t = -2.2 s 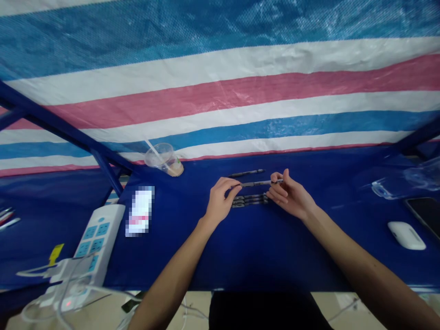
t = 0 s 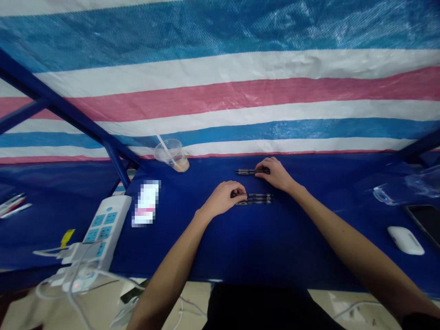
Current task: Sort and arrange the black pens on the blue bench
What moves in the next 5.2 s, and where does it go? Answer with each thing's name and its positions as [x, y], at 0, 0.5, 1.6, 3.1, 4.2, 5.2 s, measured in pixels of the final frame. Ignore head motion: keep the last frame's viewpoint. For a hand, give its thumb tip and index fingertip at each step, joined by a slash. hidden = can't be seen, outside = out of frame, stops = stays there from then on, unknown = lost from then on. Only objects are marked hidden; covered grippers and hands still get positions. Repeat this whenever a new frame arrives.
black pen: [254, 194] [254, 194] [249, 184] stops
left hand: [247, 197]/[246, 196] [246, 196]/[245, 194] [243, 187]/[243, 184] [248, 189]/[244, 190] [246, 189]/[245, 189] [250, 192]/[249, 185]
right hand: [256, 173]/[256, 171] [256, 173]/[256, 170] [263, 189]/[254, 183] [259, 189]/[254, 187] stops

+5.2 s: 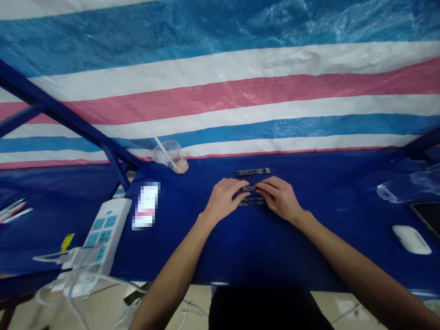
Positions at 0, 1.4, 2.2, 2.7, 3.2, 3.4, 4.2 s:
left hand: [250, 193]/[249, 186] [238, 183]/[240, 180] [251, 194]/[252, 192] [246, 187]/[244, 190] [247, 187]/[243, 193] [246, 189]/[245, 188] [247, 192]/[246, 192]
right hand: [259, 190]/[254, 188] [267, 183]/[261, 181] [258, 192]/[253, 192] [258, 189]/[257, 189] stops

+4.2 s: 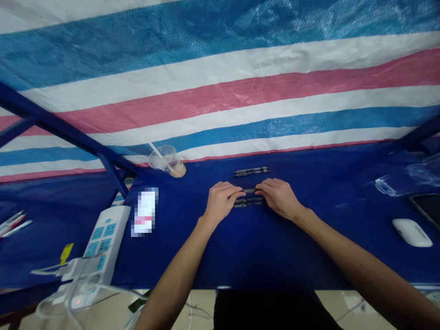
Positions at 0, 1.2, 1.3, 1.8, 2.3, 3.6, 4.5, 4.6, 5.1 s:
black pen: [250, 191] [255, 183] [255, 183] [250, 183] [249, 183] [251, 178] stops
left hand: [245, 193]/[244, 194] [241, 188]/[241, 187] [240, 187]/[240, 187] [239, 186]/[238, 184] [238, 186]/[238, 183] [233, 184]/[236, 179] [238, 185]/[241, 181] [240, 188]/[243, 187] [244, 195]/[243, 197]
right hand: [256, 190]/[256, 192] [288, 163]/[265, 183] [284, 164]/[266, 184] [264, 177]/[257, 180] [260, 184]/[259, 182] [267, 177]/[266, 178] [266, 174]/[263, 171] [266, 173]/[263, 171] [253, 197]/[254, 196]

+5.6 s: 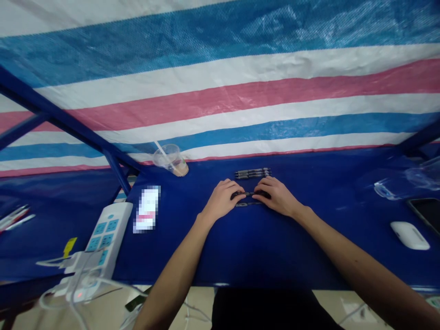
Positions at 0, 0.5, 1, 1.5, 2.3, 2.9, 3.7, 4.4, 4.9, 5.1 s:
black pen: [250, 193] [249, 186] [249, 186] [249, 186] [250, 188] [250, 184] [250, 188] [251, 188] [249, 186] [248, 185]
left hand: [246, 195]/[245, 194] [244, 190]/[244, 186] [242, 187]/[242, 186] [240, 185]/[239, 191] [240, 185]/[232, 198] [244, 188]/[241, 182] [247, 192]/[247, 183] [248, 193]/[248, 182] [242, 187]/[242, 190] [243, 186]/[243, 187]
right hand: [253, 196]/[253, 194] [257, 188]/[255, 188] [257, 188]/[255, 187] [257, 188]/[256, 187] [259, 188]/[257, 188] [260, 185]/[258, 184] [259, 188]/[254, 187] [258, 188]/[253, 187] [268, 189]/[250, 185] [261, 188]/[251, 185]

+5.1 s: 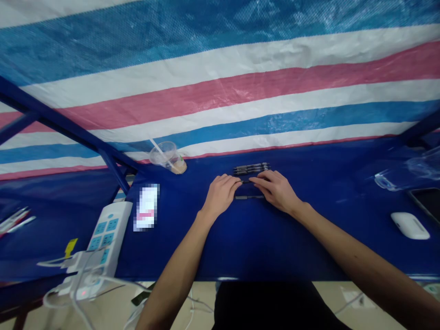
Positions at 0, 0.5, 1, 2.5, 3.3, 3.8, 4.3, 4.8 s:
left hand: [242, 183]/[242, 183] [234, 179]/[237, 178] [245, 185]/[246, 184] [246, 187]/[248, 184] [249, 188]/[250, 187] [245, 185]/[246, 183] stops
right hand: [260, 183]/[250, 181] [265, 174]/[262, 174] [256, 184]/[255, 183] [253, 187]/[254, 185] [252, 193]/[256, 180] [258, 186]/[260, 181] stops

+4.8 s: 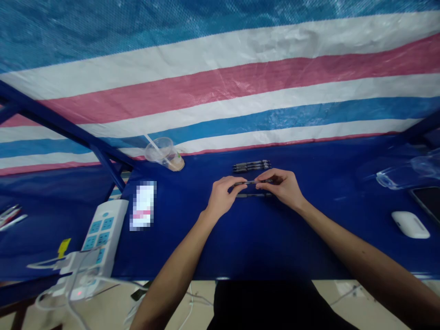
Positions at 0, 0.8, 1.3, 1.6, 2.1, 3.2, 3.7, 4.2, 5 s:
black pen: [252, 182] [251, 182] [250, 183] [250, 185] [251, 184] [251, 182] [252, 178] [262, 176] [254, 181]
left hand: [246, 185]/[247, 182] [249, 187]/[246, 179] [247, 186]/[245, 177] [247, 188]/[247, 178] [248, 188]/[243, 169] [244, 183]/[241, 184] [240, 179]/[240, 177] [245, 186]/[247, 183] [246, 186]/[246, 182]
right hand: [256, 187]/[259, 181] [259, 179]/[259, 183] [255, 186]/[255, 184] [255, 185]/[256, 186] [257, 181]/[258, 188] [262, 177]/[270, 193] [257, 181]/[259, 178] [264, 176]/[264, 172] [258, 181]/[261, 181]

